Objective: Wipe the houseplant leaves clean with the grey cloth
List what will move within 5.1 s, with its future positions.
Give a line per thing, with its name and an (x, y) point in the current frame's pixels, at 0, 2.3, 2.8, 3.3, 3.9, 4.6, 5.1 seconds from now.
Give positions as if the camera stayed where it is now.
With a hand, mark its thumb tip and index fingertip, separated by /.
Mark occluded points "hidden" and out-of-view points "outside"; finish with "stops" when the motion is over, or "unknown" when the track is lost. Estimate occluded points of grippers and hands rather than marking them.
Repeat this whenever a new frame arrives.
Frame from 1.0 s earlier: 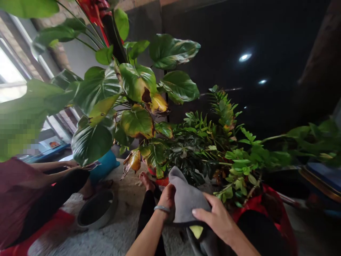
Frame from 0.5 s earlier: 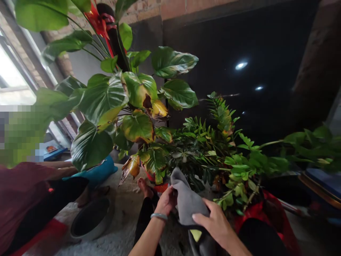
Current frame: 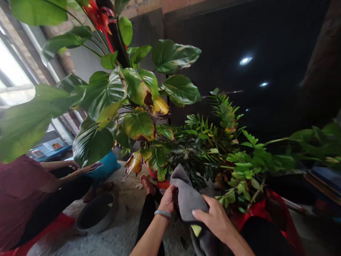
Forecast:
grey cloth with yellow underside: (192, 209) (184, 170) (182, 163) (199, 193) (204, 171) (206, 191) (230, 244)
left hand: (179, 182)/(180, 182) (181, 182)/(181, 185) (180, 186)/(180, 185) (179, 186)/(179, 185) (179, 186)/(178, 185) (178, 186)/(177, 186) (244, 182)/(240, 169)
right hand: (195, 208)/(194, 203) (188, 174)/(187, 159) (187, 169)/(184, 153) (204, 193)/(198, 182) (207, 174)/(208, 168) (209, 185)/(211, 182) (238, 233)/(236, 236)

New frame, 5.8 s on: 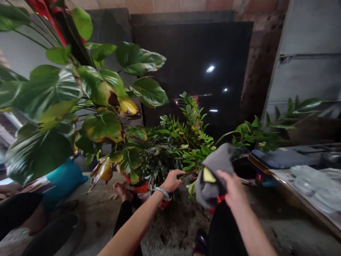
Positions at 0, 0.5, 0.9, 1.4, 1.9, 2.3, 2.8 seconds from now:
grey cloth with yellow underside: (214, 176) (228, 171) (228, 197) (204, 205) (190, 216) (201, 191) hidden
left hand: (179, 182)/(186, 175) (177, 189)/(183, 180) (177, 190)/(183, 181) (179, 190)/(183, 183) (177, 189)/(183, 183) (180, 189)/(183, 184) (180, 192)/(184, 185)
right hand: (218, 171)/(220, 168) (230, 163)/(234, 159) (231, 184)/(231, 179) (212, 199)/(212, 191) (203, 210)/(202, 199) (205, 178)/(206, 176) unknown

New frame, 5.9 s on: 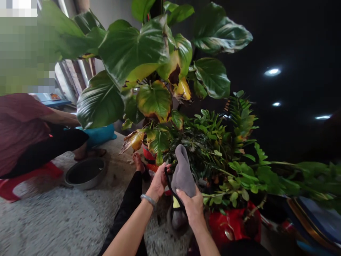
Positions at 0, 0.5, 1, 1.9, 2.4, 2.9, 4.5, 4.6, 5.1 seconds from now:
grey cloth with yellow underside: (182, 184) (187, 192) (190, 205) (194, 211) (198, 197) (195, 194) (175, 196) (172, 201) (179, 210)
left hand: (165, 161)/(172, 164) (181, 181)/(181, 178) (188, 192)/(185, 190) (201, 200)/(199, 195) (169, 166)/(169, 162) (176, 171)/(175, 162) (164, 163)/(170, 166) (165, 164)/(170, 167) (167, 165)/(172, 165)
right hand: (178, 188)/(182, 184) (183, 192)/(186, 185) (196, 201)/(196, 192) (199, 217)/(194, 203) (204, 180)/(201, 179) (199, 178)/(195, 179) (175, 184)/(176, 178) (176, 198)/(178, 184) (183, 198)/(187, 186)

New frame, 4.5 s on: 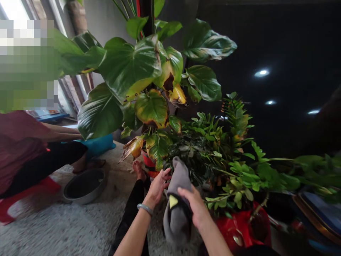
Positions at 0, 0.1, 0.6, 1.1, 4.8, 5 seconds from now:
grey cloth with yellow underside: (178, 201) (175, 206) (183, 215) (190, 212) (172, 187) (183, 167)
left hand: (165, 168)/(172, 171) (166, 169)/(172, 172) (168, 170)/(173, 170) (169, 172)/(173, 170) (173, 177)/(173, 173) (175, 177)/(176, 168)
right hand: (177, 188)/(178, 182) (179, 203)/(180, 188) (186, 202)/(189, 190) (194, 194)/(194, 190) (170, 190)/(171, 175) (180, 169)/(187, 154)

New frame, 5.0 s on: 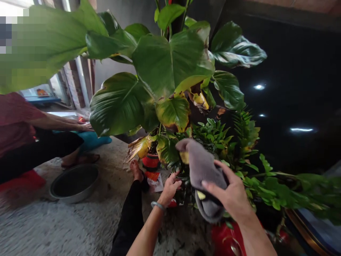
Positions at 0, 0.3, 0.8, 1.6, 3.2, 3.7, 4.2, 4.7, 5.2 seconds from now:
grey cloth with yellow underside: (204, 178) (188, 196) (197, 196) (238, 194) (208, 217) (184, 206) (183, 190) (196, 214) (202, 192)
left hand: (183, 183)/(183, 174) (184, 186)/(185, 179) (182, 189)/(184, 175) (193, 196)/(194, 185) (189, 195)/(190, 191) unknown
right hand: (203, 180)/(206, 163) (188, 198)/(185, 180) (197, 201)/(193, 182) (240, 196)/(240, 179) (212, 222)/(206, 191) (196, 221)/(188, 187) (192, 198)/(186, 174) (198, 220)/(192, 200) (205, 208)/(206, 193)

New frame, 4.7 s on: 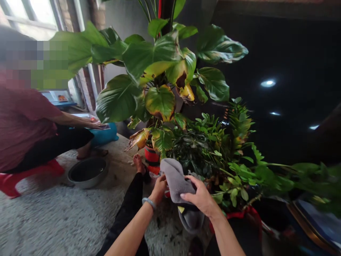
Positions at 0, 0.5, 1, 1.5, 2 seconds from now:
grey cloth with yellow underside: (181, 191) (187, 172) (185, 181) (193, 185) (189, 184)
left hand: (173, 179)/(173, 177) (192, 186)/(183, 169) (193, 187)/(186, 180) (200, 180)/(196, 170) (200, 180)/(200, 170)
right hand: (182, 195)/(179, 180) (188, 185)/(191, 174) (192, 191)/(194, 175) (211, 174)/(204, 169) (213, 180)/(204, 176)

